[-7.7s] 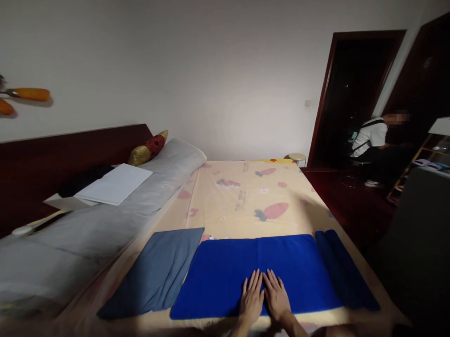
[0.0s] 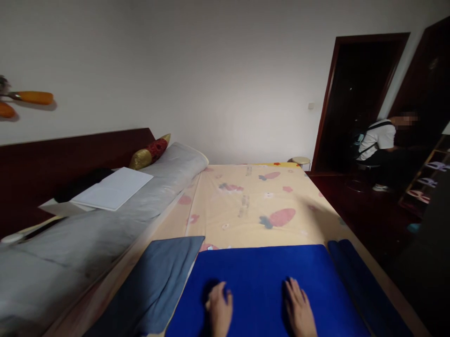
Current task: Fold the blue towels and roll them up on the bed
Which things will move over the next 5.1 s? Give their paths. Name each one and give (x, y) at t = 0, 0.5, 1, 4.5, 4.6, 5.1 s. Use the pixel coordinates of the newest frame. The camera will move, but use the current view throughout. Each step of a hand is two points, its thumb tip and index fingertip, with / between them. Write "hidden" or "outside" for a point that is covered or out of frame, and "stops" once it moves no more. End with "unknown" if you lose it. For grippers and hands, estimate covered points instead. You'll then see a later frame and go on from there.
bright blue towel: (264, 290) (264, 290) (264, 290) (263, 271) (263, 270) (255, 256)
left hand: (224, 294)/(226, 284) (198, 302)/(190, 287) (248, 265)/(248, 254) (253, 220)/(251, 220) (244, 216)/(243, 214) (225, 221)/(224, 217)
right hand: (288, 300)/(286, 283) (324, 301)/(328, 284) (282, 266)/(282, 254) unknown

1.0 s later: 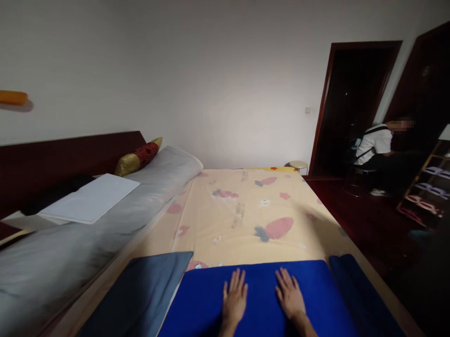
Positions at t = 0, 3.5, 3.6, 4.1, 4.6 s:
bright blue towel: (257, 304) (259, 289) (258, 288) (250, 272) (262, 228)
left hand: (242, 287)/(242, 272) (247, 236)/(245, 236) (237, 233)/(235, 230) (211, 246)/(211, 239) (212, 247)/(214, 239)

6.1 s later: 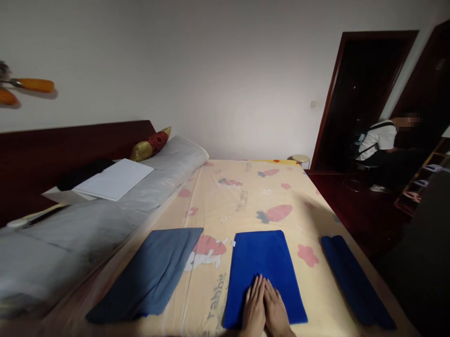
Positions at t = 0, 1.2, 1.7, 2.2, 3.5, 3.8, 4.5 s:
left hand: (258, 297)/(263, 279) (241, 294)/(244, 277) (253, 260)/(257, 247) (242, 242)/(240, 232) (260, 331)/(269, 308) (237, 325)/(246, 317) (225, 326)/(227, 323)
right hand: (266, 300)/(262, 283) (278, 293)/(281, 277) (259, 262)/(256, 250) (268, 241)/(271, 231) (273, 331)/(267, 316) (296, 320)/(287, 309) (304, 322)/(303, 323)

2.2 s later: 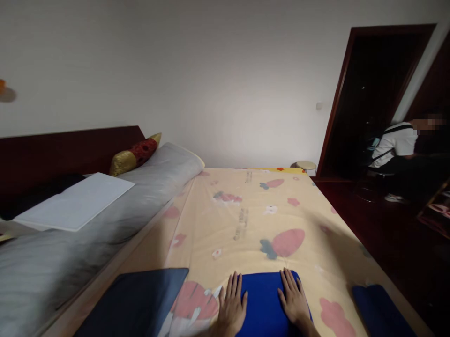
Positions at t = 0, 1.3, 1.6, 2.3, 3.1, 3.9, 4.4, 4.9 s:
bright blue towel: (267, 311) (272, 322) (272, 318) (272, 328) (274, 328) (273, 327) stops
left hand: (243, 291)/(241, 274) outside outside outside outside outside outside outside
right hand: (279, 288)/(282, 270) outside outside outside outside outside outside outside

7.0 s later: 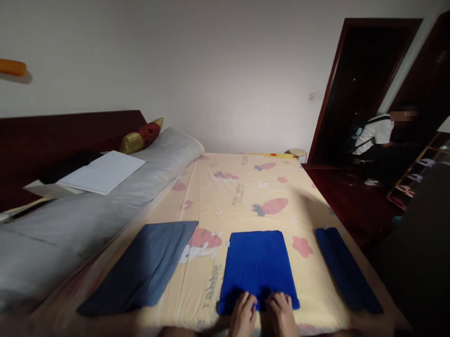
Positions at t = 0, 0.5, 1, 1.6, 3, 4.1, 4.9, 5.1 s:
left hand: (249, 309)/(257, 307) (224, 308)/(229, 309) (236, 314)/(249, 302) (249, 306)/(260, 291) (238, 294)/(238, 277) (225, 302)/(234, 293) (247, 299)/(257, 282) (246, 291)/(248, 274)
right hand: (269, 307)/(263, 302) (291, 309)/(285, 296) (284, 309)/(272, 297) (268, 302)/(258, 292) (277, 289)/(276, 275) (287, 292)/(282, 287) (264, 298)/(258, 284) (267, 289)/(266, 275)

